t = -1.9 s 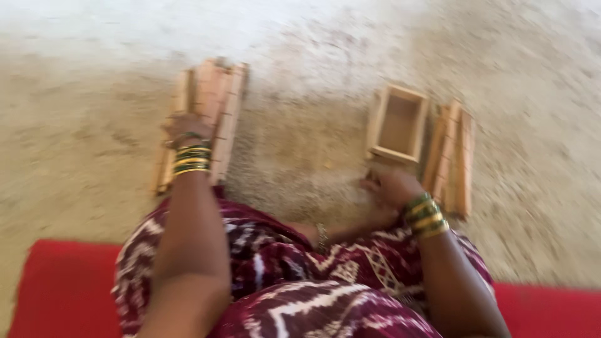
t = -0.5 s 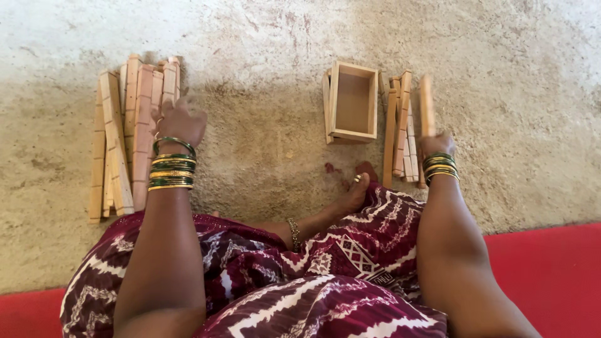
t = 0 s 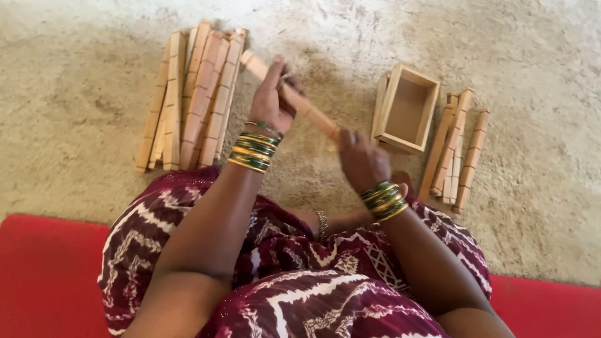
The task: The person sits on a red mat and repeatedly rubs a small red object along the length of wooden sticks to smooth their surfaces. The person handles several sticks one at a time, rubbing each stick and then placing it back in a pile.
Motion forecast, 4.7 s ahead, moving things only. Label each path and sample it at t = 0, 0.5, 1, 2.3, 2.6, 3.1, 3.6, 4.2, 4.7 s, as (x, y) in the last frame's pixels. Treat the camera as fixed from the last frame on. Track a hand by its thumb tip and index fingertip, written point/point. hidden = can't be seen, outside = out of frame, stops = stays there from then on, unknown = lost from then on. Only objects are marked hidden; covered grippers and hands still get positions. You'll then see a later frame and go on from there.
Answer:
pale grooved wooden stick: (299, 101) (283, 110) (288, 120) (294, 114) (299, 109) (288, 109) (285, 108) (288, 118) (279, 119)
left hand: (275, 57)/(284, 72) (266, 51)/(279, 80) (260, 62)/(271, 82) (289, 72)/(292, 89) (303, 79)/(304, 100) (282, 69)/(287, 84) (273, 62)/(278, 85) (286, 77)/(287, 96) (262, 76)/(264, 90)
right hand: (340, 139)/(348, 136) (305, 184)/(305, 177) (330, 165)/(333, 158) (325, 170)/(327, 161) (310, 195)/(316, 199) (315, 189)/(322, 193) (311, 188)/(317, 189) (319, 175)/(325, 171) (326, 161)/(334, 163)

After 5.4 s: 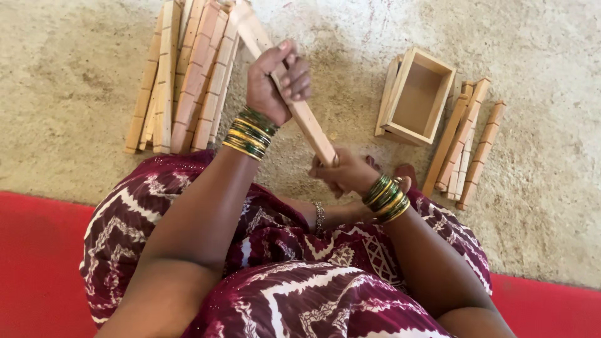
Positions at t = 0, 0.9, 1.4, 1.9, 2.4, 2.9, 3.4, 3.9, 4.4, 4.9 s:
pale grooved wooden stick: (286, 88) (269, 86) (303, 109) (328, 145) (336, 157) (341, 156) (345, 165) (397, 142) (321, 81) (177, 67)
small red sandpaper piece: hidden hidden hidden hidden hidden hidden (423, 105) (467, 102) (444, 107) (433, 107)
left hand: (286, 45)/(284, 64) (235, 24)/(248, 45) (295, 69)/(309, 76) (332, 106)/(344, 120) (355, 130)/(355, 141) (369, 122)/(381, 133) (379, 153)/(386, 148) (381, 163)/(385, 155) (316, 101)/(309, 107) (197, 78)/(165, 53)
right hand: (314, 174)/(316, 172) (316, 152)/(331, 147) (346, 139)/(334, 141) (320, 193)/(308, 176) (308, 186)/(305, 171) (391, 108)/(383, 112) (440, 82)/(428, 108) (496, 85)/(479, 101) (470, 91)/(439, 104) (455, 85)/(426, 102)

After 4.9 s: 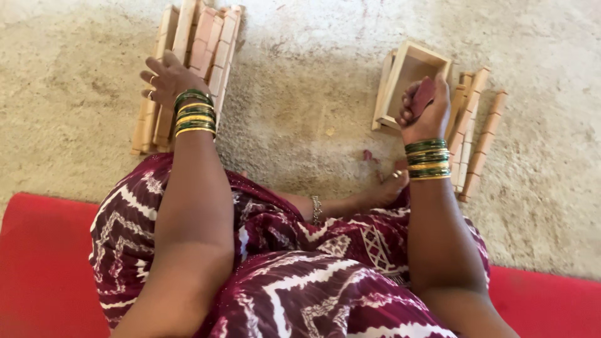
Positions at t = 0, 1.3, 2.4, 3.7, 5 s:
pale grooved wooden stick: (176, 70) (159, 71) stops
pinkish grooved wooden stick: (484, 146) (484, 146) (487, 145) (526, 105) (252, 112)
left hand: (194, 81)/(163, 58) (272, 113)/(265, 92) (293, 148)/(290, 124) (300, 149)/(295, 132) (203, 44)/(229, 75)
right hand: (444, 73)/(416, 91) (506, 153)/(511, 154) (487, 161)/(496, 150) (506, 134)/(524, 134) (297, 190)/(297, 180)

